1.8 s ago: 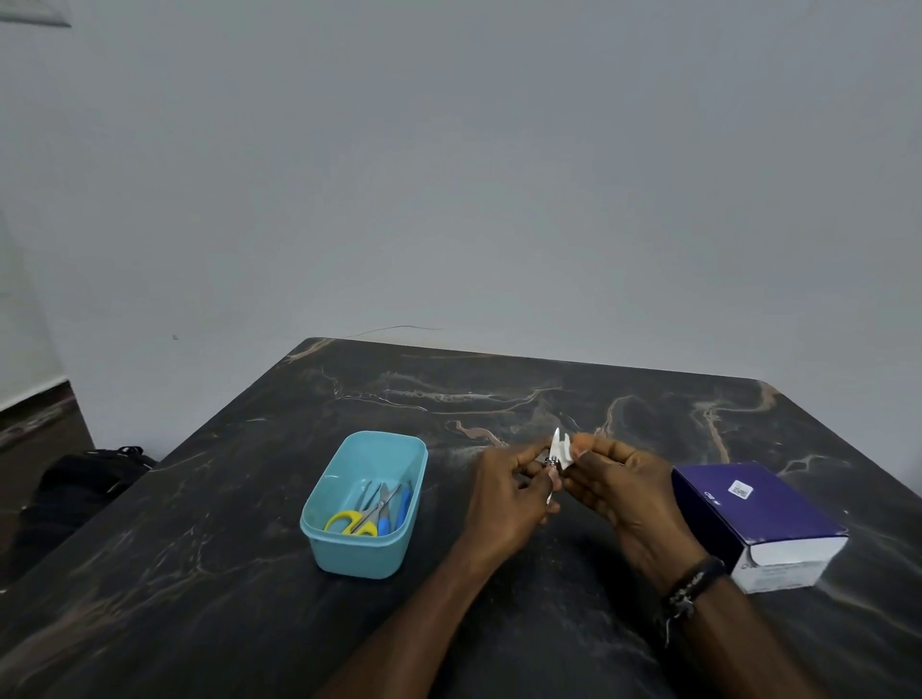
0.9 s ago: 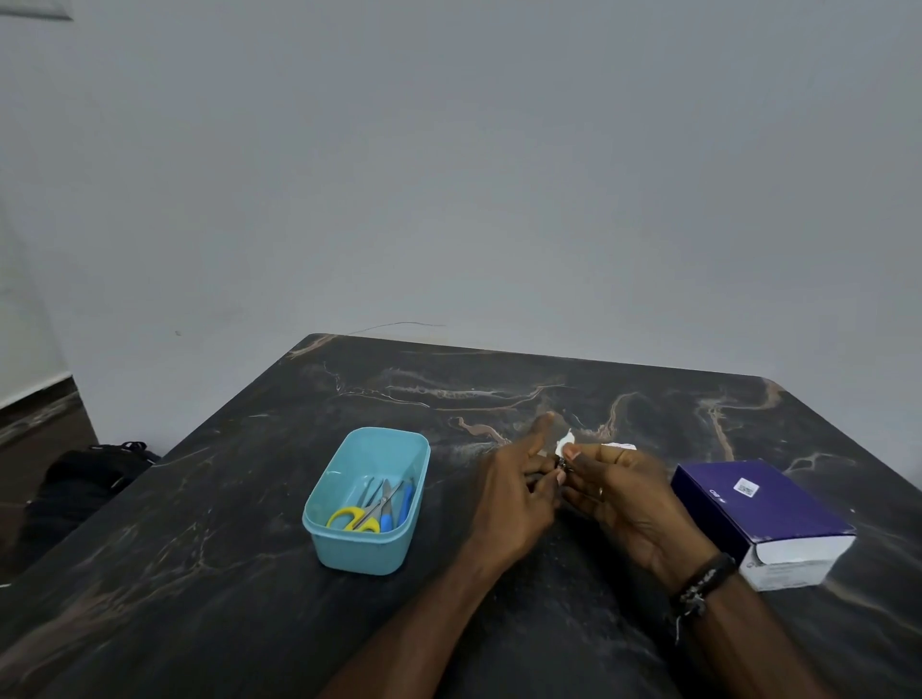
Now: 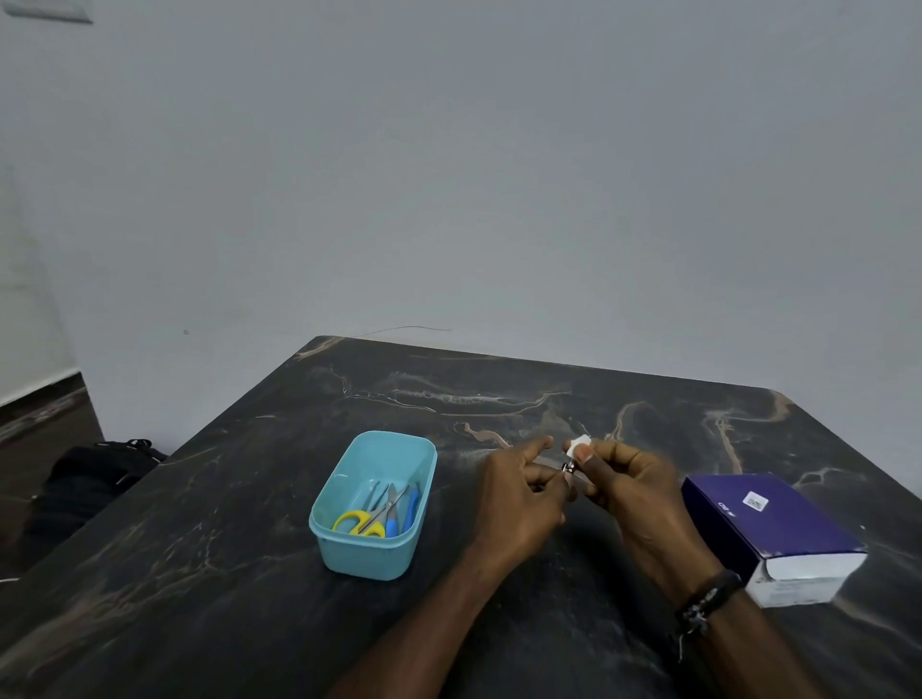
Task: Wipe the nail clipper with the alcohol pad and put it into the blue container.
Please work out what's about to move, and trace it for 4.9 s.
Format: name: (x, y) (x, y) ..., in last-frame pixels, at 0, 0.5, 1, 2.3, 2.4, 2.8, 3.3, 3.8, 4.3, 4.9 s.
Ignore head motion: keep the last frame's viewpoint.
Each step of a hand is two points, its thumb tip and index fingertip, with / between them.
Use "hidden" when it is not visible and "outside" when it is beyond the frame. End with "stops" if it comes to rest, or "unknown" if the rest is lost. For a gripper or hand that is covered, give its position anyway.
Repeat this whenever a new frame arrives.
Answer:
small metal nail clipper: (568, 470) (572, 470) (569, 473) (540, 453) (539, 452) (555, 455) (562, 466) (564, 479) (574, 480) (562, 473)
white alcohol pad: (579, 445) (583, 443) (579, 446) (557, 469) (558, 467) (575, 450) (567, 453) (572, 456) (582, 449) (568, 459)
left hand: (567, 471)/(547, 423) (567, 476)/(554, 432) (569, 475)/(557, 440) (554, 447)/(548, 432) (549, 446)/(546, 430) (565, 458)/(565, 435) (571, 475)/(577, 451) (572, 484)/(580, 460) (569, 487)/(559, 425) (562, 479)/(556, 423)
right hand: (579, 449)/(568, 453) (581, 445)/(571, 448) (576, 447)/(565, 452) (551, 470)/(547, 484) (555, 469)/(549, 479) (580, 451)/(565, 450) (568, 457)/(555, 468) (566, 458)/(558, 475) (578, 454)/(567, 465) (564, 463)/(556, 487)

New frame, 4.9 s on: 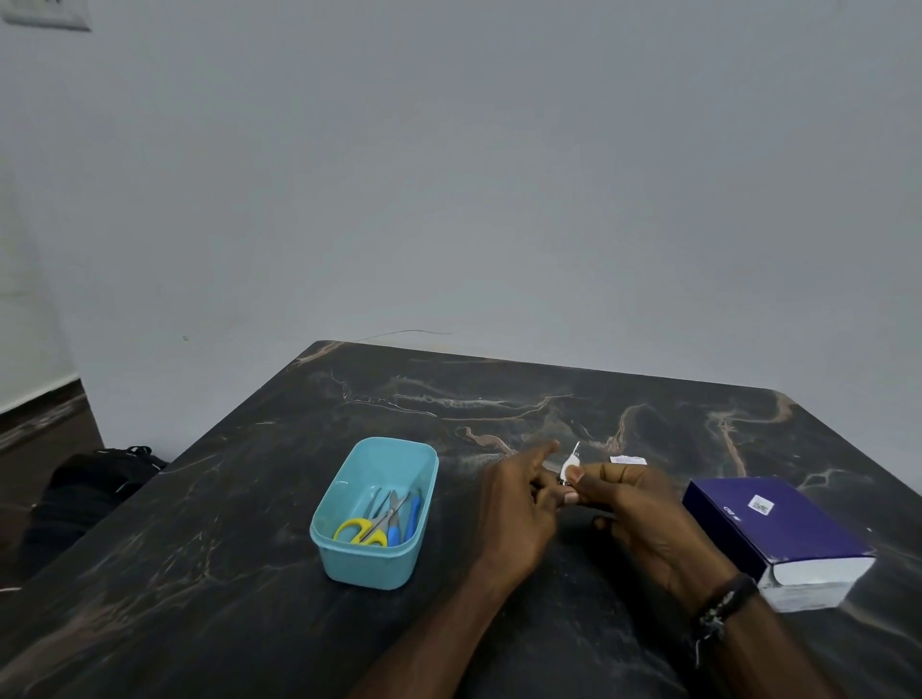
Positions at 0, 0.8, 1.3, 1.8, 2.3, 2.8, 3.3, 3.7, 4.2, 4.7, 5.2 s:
small metal nail clipper: (565, 478) (570, 490) (576, 490) (585, 483) (556, 456) (547, 445) (577, 471) (584, 477) (550, 462) (539, 447) (559, 459)
white alcohol pad: (571, 464) (577, 463) (583, 460) (595, 450) (572, 480) (556, 482) (586, 455) (592, 449) (572, 448) (553, 463) (567, 470)
left hand: (565, 485)/(559, 427) (579, 505)/(580, 434) (580, 503)/(577, 421) (588, 499)/(576, 448) (548, 446)/(528, 429) (544, 448)/(552, 449) (573, 480)/(578, 487) (577, 484)/(579, 494) (550, 460)/(555, 467) (535, 451)/(533, 450) (556, 474)/(555, 459)
right hand: (567, 468)/(559, 492) (574, 466)/(569, 482) (579, 462)/(576, 479) (591, 455)/(580, 460) (565, 483)/(565, 494) (554, 481)/(547, 490) (586, 452)/(576, 460) (589, 451)/(580, 458) (575, 449)/(569, 447) (558, 460)/(548, 455) (568, 461)/(559, 478)

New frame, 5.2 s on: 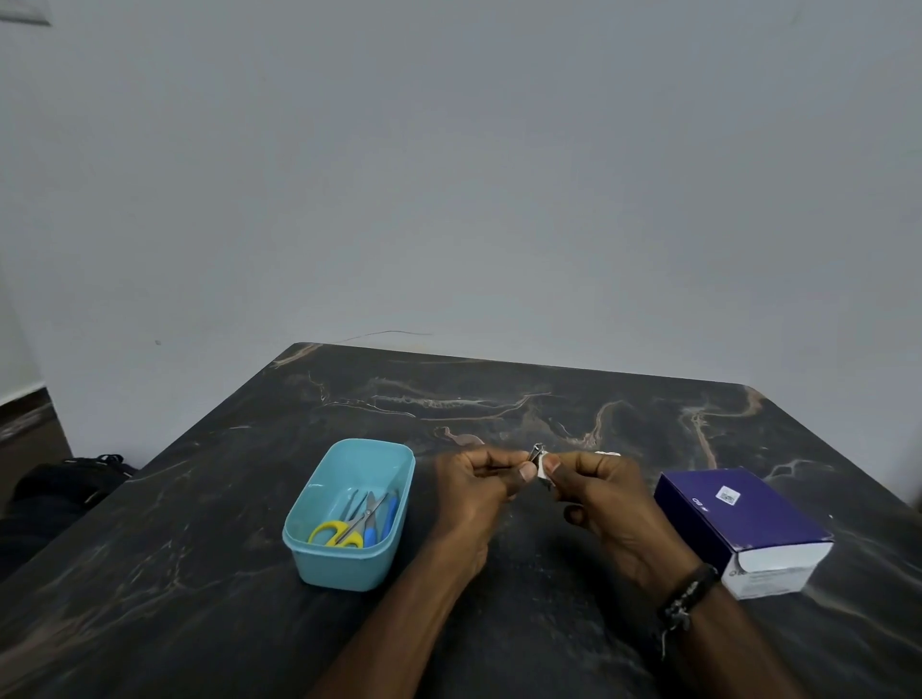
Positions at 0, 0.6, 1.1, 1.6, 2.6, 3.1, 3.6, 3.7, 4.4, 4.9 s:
small metal nail clipper: (534, 457) (540, 457) (539, 481) (518, 472) (514, 473) (520, 471) (524, 468) (523, 469) (520, 465) (538, 478)
white alcohol pad: (543, 467) (549, 470) (553, 487) (546, 482) (532, 473) (538, 471) (526, 487) (524, 498) (555, 453) (548, 456)
left hand: (532, 472)/(531, 456) (536, 471)/(533, 462) (535, 488)/(532, 491) (521, 480)/(521, 468) (521, 468)/(516, 452) (520, 466)/(529, 460) (525, 464)/(537, 465) (523, 464)/(535, 464) (512, 441)/(518, 435) (543, 487)/(547, 457)
right hand: (543, 459)/(535, 475) (545, 460)/(534, 483) (555, 476)/(566, 500) (529, 478)/(520, 482) (537, 470)/(528, 466) (540, 468)/(535, 462) (520, 487)/(517, 504) (517, 496)/(517, 512) (556, 447)/(543, 457) (549, 454)/(535, 458)

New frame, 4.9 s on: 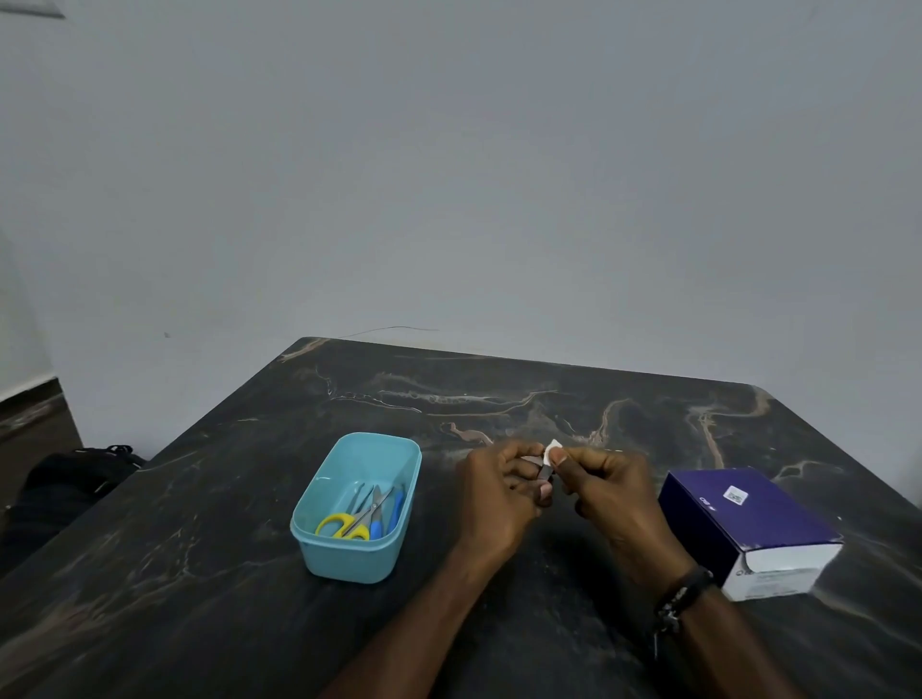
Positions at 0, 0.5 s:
small metal nail clipper: (543, 474) (532, 442)
white alcohol pad: (553, 453) (575, 432)
left hand: (549, 483)/(553, 454) (540, 456)/(539, 427)
right hand: (554, 451)/(540, 454) (577, 428)/(566, 435)

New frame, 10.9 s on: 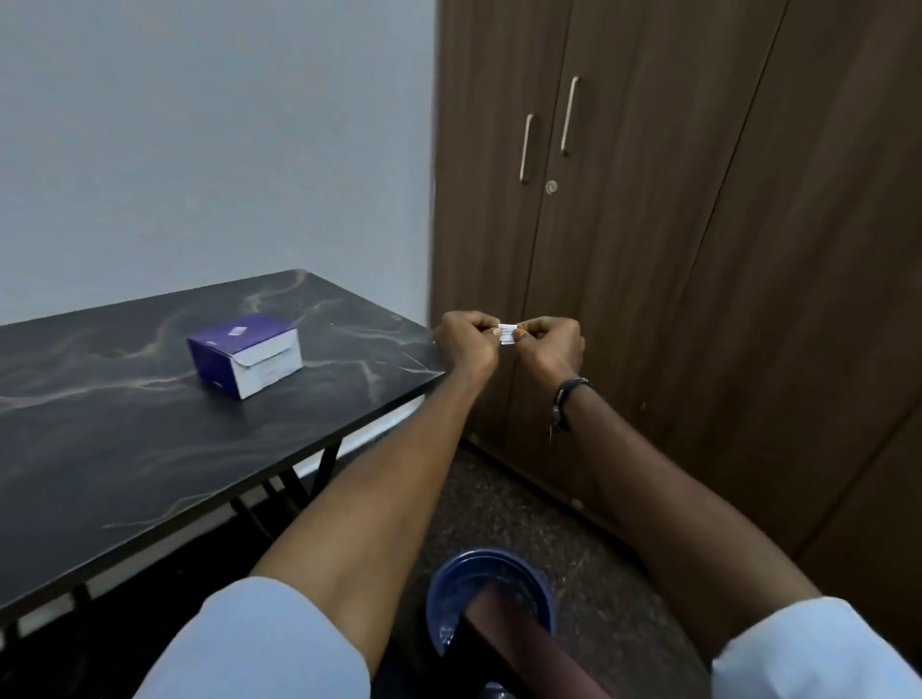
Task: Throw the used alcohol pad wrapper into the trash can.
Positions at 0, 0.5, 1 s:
white alcohol pad wrapper: (507, 334) (498, 488) (496, 560)
right hand: (517, 330)/(513, 332) (508, 490)/(502, 496) (507, 563)/(505, 575)

